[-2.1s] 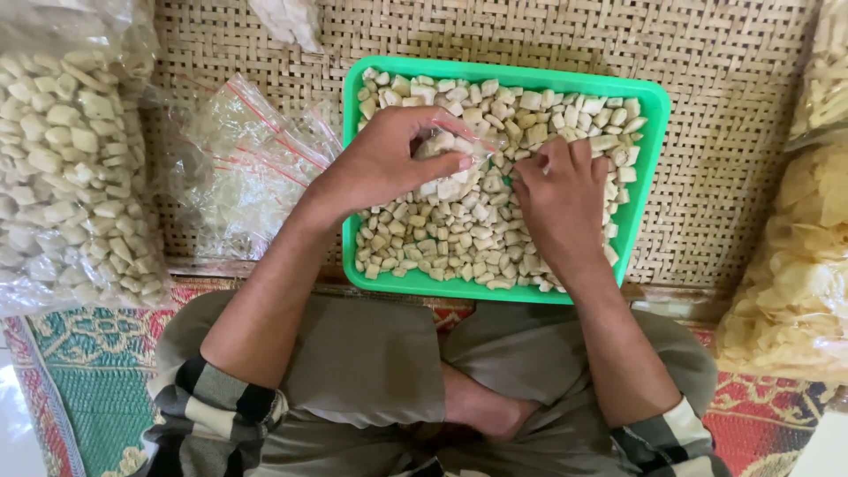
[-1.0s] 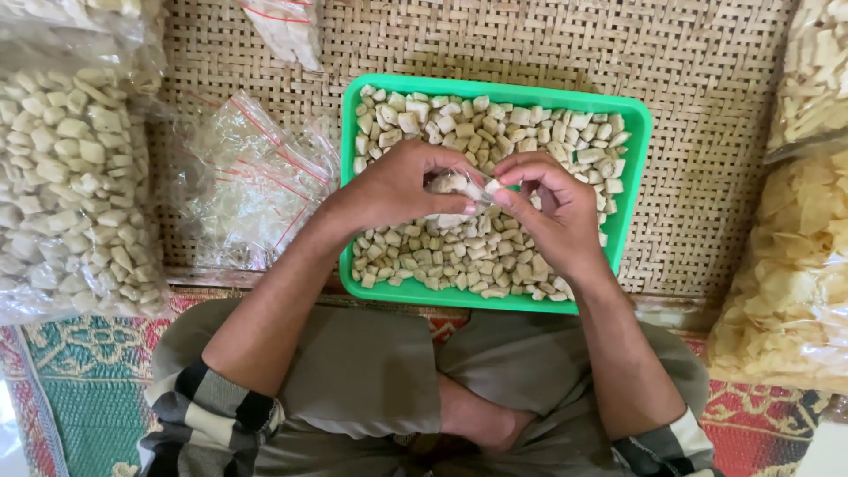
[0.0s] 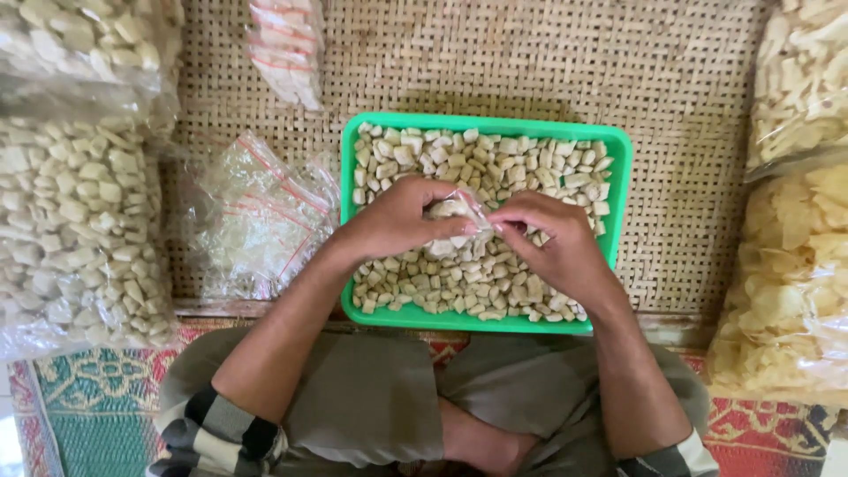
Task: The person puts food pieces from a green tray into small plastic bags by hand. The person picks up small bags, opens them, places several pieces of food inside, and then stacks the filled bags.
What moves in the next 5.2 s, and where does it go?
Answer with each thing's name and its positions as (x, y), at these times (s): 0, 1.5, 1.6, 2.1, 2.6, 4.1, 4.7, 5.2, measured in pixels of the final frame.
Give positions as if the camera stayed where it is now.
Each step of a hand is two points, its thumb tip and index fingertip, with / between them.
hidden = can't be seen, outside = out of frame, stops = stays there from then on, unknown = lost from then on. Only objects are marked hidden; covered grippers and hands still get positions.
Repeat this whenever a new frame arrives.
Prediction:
small clear zip bag filled with food pieces: (457, 225) (466, 236) (464, 235) (459, 239) (457, 248) (376, 171) (403, 187) (408, 211)
left hand: (469, 228)/(473, 207) (470, 237)/(473, 216) (471, 236)/(477, 218) (469, 241)/(471, 214) (466, 240)/(467, 215) (334, 124)/(369, 127) (385, 147)/(413, 149) (414, 165)/(430, 177)
right hand: (499, 226)/(489, 221) (494, 236)/(494, 235) (494, 235)/(487, 234) (489, 235)/(498, 240) (489, 233)/(485, 232) (451, 160)/(455, 149) (490, 204)/(487, 191) (474, 172)/(435, 173)

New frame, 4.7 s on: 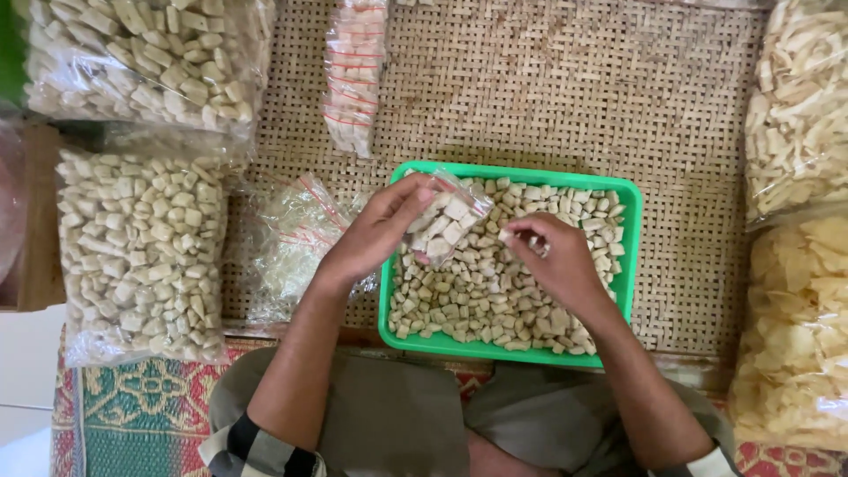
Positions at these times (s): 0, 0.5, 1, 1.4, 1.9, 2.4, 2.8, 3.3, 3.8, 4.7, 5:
small clear zip bag filled with food pieces: (447, 219) (454, 235) (385, 97) outside outside (333, 8) (333, 8) hidden hidden hidden hidden
small clear zip bag with red seal: hidden hidden hidden hidden hidden hidden hidden hidden (299, 271) (420, 273) (482, 244)
left hand: (425, 189)/(447, 192) (449, 204)/(461, 216) (401, 154)/(448, 177) (446, 172)/(474, 194) (452, 169)/(479, 190) (436, 179)/(456, 192) (243, 235)/(254, 216) (267, 274)/(259, 251) (275, 280)/(265, 240) (393, 306)/(397, 236) (436, 264)/(444, 208)
right hand: (510, 243)/(508, 231) (500, 212)/(468, 211) (460, 83)/(450, 72) outside outside (447, 104)/(444, 83) (400, 296)/(393, 287) (315, 302)/(301, 279) (322, 304)/(318, 286) (455, 273)/(429, 262) (528, 256)/(528, 254)

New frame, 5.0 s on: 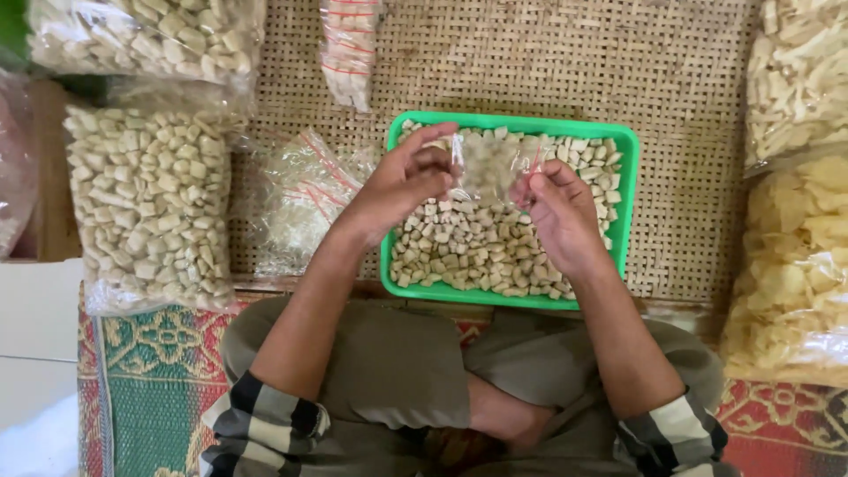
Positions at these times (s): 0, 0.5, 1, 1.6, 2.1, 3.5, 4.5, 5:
small clear zip bag with red seal: (493, 166) (492, 150) (494, 161) (481, 170) (496, 168) (484, 186) (484, 206) (482, 200)
left hand: (449, 185)/(455, 130) (500, 181)/(501, 181) (495, 177)/(495, 191) (492, 189)/(480, 201) (485, 177)/(477, 152) (459, 184)/(468, 156) (493, 228)/(501, 174) (476, 213)/(488, 171)
right hand: (538, 177)/(538, 177) (494, 189)/(499, 169) (502, 185)/(500, 188) (496, 187)/(496, 183) (515, 185)/(497, 182) (517, 198)/(486, 187) (489, 222)/(483, 202) (484, 207)/(489, 202)

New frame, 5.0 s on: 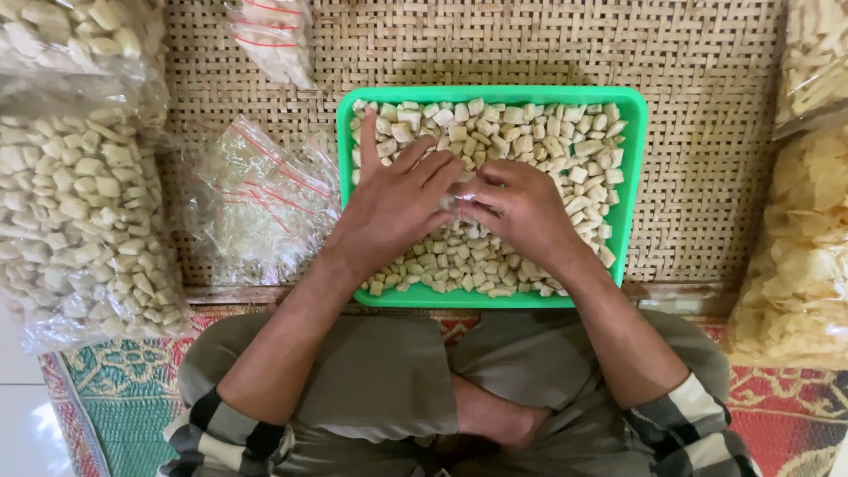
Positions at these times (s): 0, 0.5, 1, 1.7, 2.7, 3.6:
small clear zip bag with red seal: (454, 196) (451, 180) (445, 183) (451, 179) (466, 177) (469, 173)
small beige food piece: hidden hidden hidden (485, 171) (453, 179) (440, 184)
left hand: (450, 210)/(460, 162) (452, 196)/(450, 156) (452, 197)/(452, 152) (450, 191)/(446, 151) (432, 157)/(446, 159) (434, 154)/(449, 152)
right hand: (457, 205)/(462, 200) (506, 151)/(499, 136) (501, 161)/(497, 139) (483, 181)/(492, 161) (485, 193)/(470, 178) (489, 193)/(462, 185)

